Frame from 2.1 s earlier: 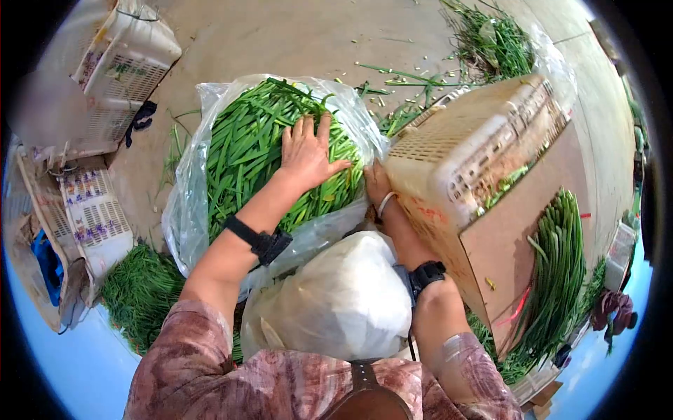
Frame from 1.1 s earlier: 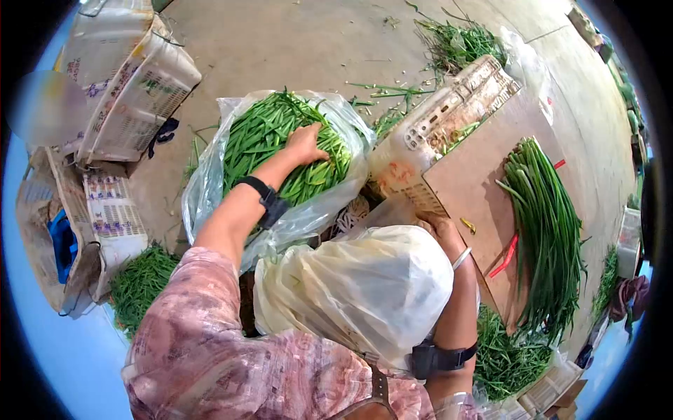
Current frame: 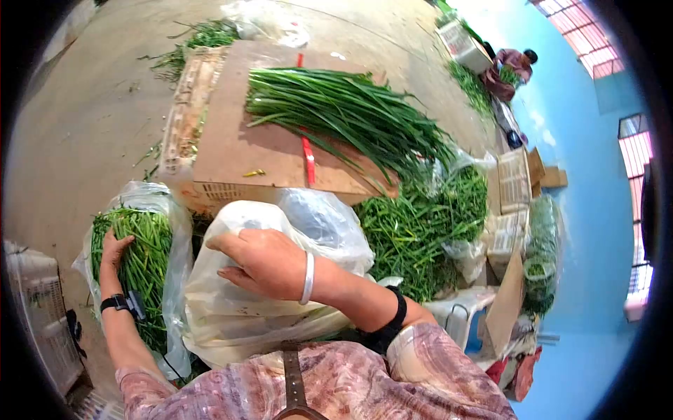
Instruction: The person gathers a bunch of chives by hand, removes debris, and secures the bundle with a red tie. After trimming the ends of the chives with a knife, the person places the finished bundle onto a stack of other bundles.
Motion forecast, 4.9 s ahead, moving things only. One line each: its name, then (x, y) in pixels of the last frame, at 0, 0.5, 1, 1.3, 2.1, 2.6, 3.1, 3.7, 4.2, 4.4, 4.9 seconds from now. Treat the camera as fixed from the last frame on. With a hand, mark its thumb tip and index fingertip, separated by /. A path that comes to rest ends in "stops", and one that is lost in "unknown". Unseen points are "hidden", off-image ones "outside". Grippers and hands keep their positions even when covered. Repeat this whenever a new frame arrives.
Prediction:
bunch of green chives: hidden hidden (128, 241) (133, 237) (130, 261) (130, 273) (116, 294) (135, 322) (162, 312) (175, 292) (167, 313)
left hand: (129, 235)/(120, 220) (131, 237)/(119, 223) (129, 238)/(116, 224) (141, 243)/(114, 220) (104, 220)/(108, 208) (146, 249)/(152, 222) (158, 247)/(149, 229) (154, 255)/(155, 243) (148, 301)/(156, 285) (138, 271)/(144, 258) (108, 295)/(113, 283)
right hand: (227, 269)/(216, 242) (174, 244)/(164, 230) (123, 238)/(138, 216) (121, 240)/(138, 217) (127, 243)/(131, 231) (123, 257)/(122, 241) (112, 287)/(108, 271) (138, 310)/(131, 293) (148, 265)/(145, 250) (162, 253)/(160, 234) (164, 253)/(159, 235)

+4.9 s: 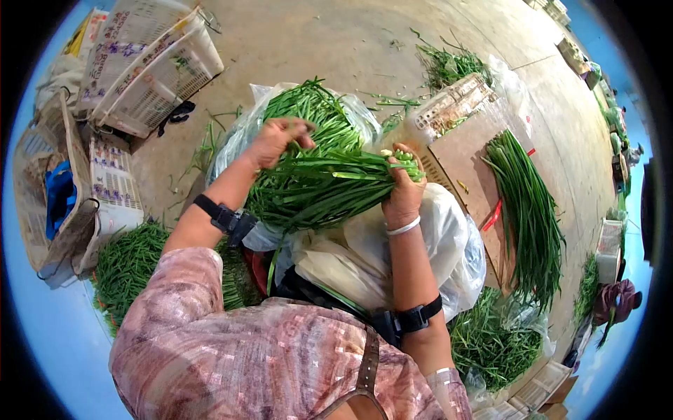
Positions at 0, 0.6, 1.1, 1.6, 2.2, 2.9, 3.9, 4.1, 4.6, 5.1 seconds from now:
bunch of green chives: (331, 185) (343, 199) (342, 193) (516, 275) (567, 389) (514, 328) (502, 344) (502, 346) (520, 336) (486, 317)
left hand: (301, 123)/(310, 123) (384, 143)/(392, 154) (368, 125)/(376, 131) (323, 179)/(318, 184) (552, 383)/(626, 305) (512, 316)/(509, 342) (479, 373)/(482, 361) (476, 373)/(481, 363) (489, 348)/(503, 335) (460, 327)/(459, 317)
right hand: (391, 156)/(398, 145) (376, 157)/(384, 147) (387, 156)/(393, 150) (621, 310)/(625, 284) unknown

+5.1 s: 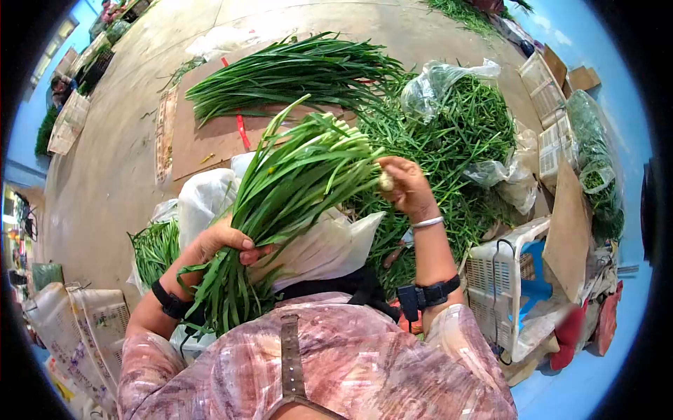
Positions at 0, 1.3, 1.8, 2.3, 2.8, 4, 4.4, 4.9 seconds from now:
bunch of green chives: (282, 191) (284, 205) (281, 203) (274, 211) (277, 212) (270, 210) (264, 192) (260, 191)
left hand: (248, 242)/(273, 223) (262, 256)/(275, 223) (255, 258)/(274, 229) (253, 263)/(267, 234) (257, 266)/(269, 234) (246, 244)/(242, 190) (233, 225)/(231, 179) (231, 223)/(226, 173)
right hand: (391, 161)/(380, 159) (352, 180)/(363, 162) (359, 171)/(373, 150) (388, 155)/(387, 152) (376, 153)/(387, 150) (396, 145)/(394, 142) (357, 163)/(363, 151) (344, 159)/(337, 159)

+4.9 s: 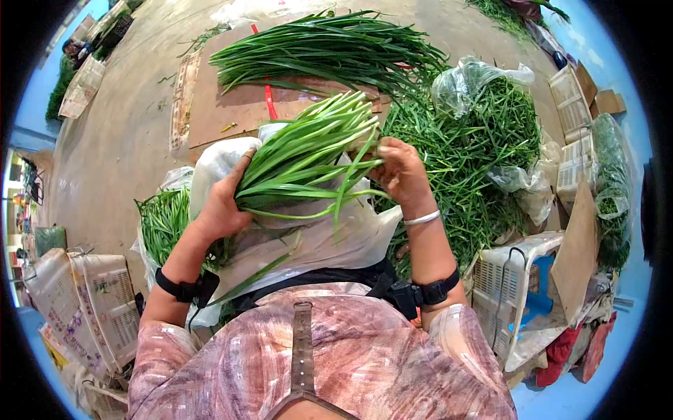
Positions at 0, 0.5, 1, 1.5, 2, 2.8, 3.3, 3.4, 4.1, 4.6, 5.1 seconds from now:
bunch of green chives: (286, 168) (290, 168) (295, 176) (291, 178) (288, 191) (297, 199) (261, 171) (268, 178) (250, 185) (262, 175) (275, 172)
left hand: (250, 200)/(251, 146) (255, 200)/(255, 151) (253, 204)/(260, 161) (253, 205)/(255, 164) (257, 226)/(242, 168) (251, 214)/(259, 182) (218, 184)/(226, 151) (227, 189)/(233, 156) (227, 192)/(234, 156) (226, 199)/(226, 150) (229, 193)/(233, 150)
right hand: (382, 146)/(374, 145) (370, 136)/(367, 136) (416, 158)/(419, 143) (366, 146)/(376, 131) (380, 178)/(382, 168) (425, 154)/(429, 147) (421, 112)/(411, 101) (445, 128)/(429, 122) (304, 142)/(295, 141) (425, 126)/(422, 122) (358, 135)/(368, 124)

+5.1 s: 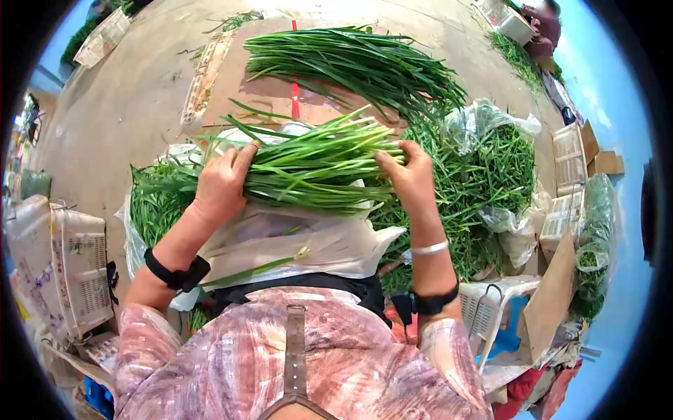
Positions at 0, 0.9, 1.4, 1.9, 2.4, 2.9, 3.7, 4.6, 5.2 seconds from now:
bunch of green chives: (292, 170) (287, 170) (287, 170) (286, 169) (285, 171) (290, 174) (287, 174) (289, 185) (284, 186)
left hand: (240, 180)/(256, 138) (239, 170)/(253, 135) (238, 173)/(253, 139) (240, 173)/(255, 140) (241, 172)/(252, 142) (242, 173)/(258, 144) (241, 173)/(252, 142) (246, 177)/(253, 150) (246, 177)/(252, 153)
right hand: (382, 153)/(392, 145) (361, 188)/(372, 176) (369, 178)/(372, 168) (453, 204)/(457, 199) (363, 164)/(365, 163) (438, 208)/(436, 215) (441, 213)/(441, 212) (383, 194)/(381, 181) (385, 200)/(387, 199)

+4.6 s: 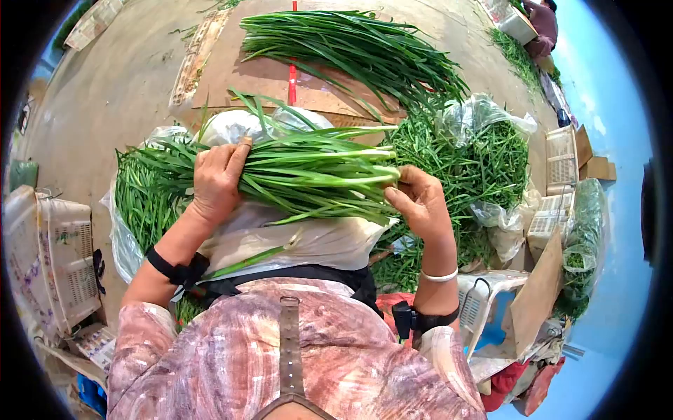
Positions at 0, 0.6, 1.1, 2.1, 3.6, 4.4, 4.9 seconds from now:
bunch of green chives: (284, 173) (279, 175) (276, 173) (235, 80) (372, 45) (333, 62) (331, 58)
left hand: (238, 164)/(247, 135) (238, 164)/(246, 139) (236, 163)/(246, 133) (247, 103)/(303, 49) (318, 100)/(349, 75) (319, 106)/(347, 101) (341, 112)/(351, 110)
right hand: (384, 187)/(382, 174) (385, 193)/(386, 192) (402, 192)/(402, 190) (273, 143)/(279, 98) (390, 7)/outside (361, 94)/(362, 89) (344, 102)/(349, 92)

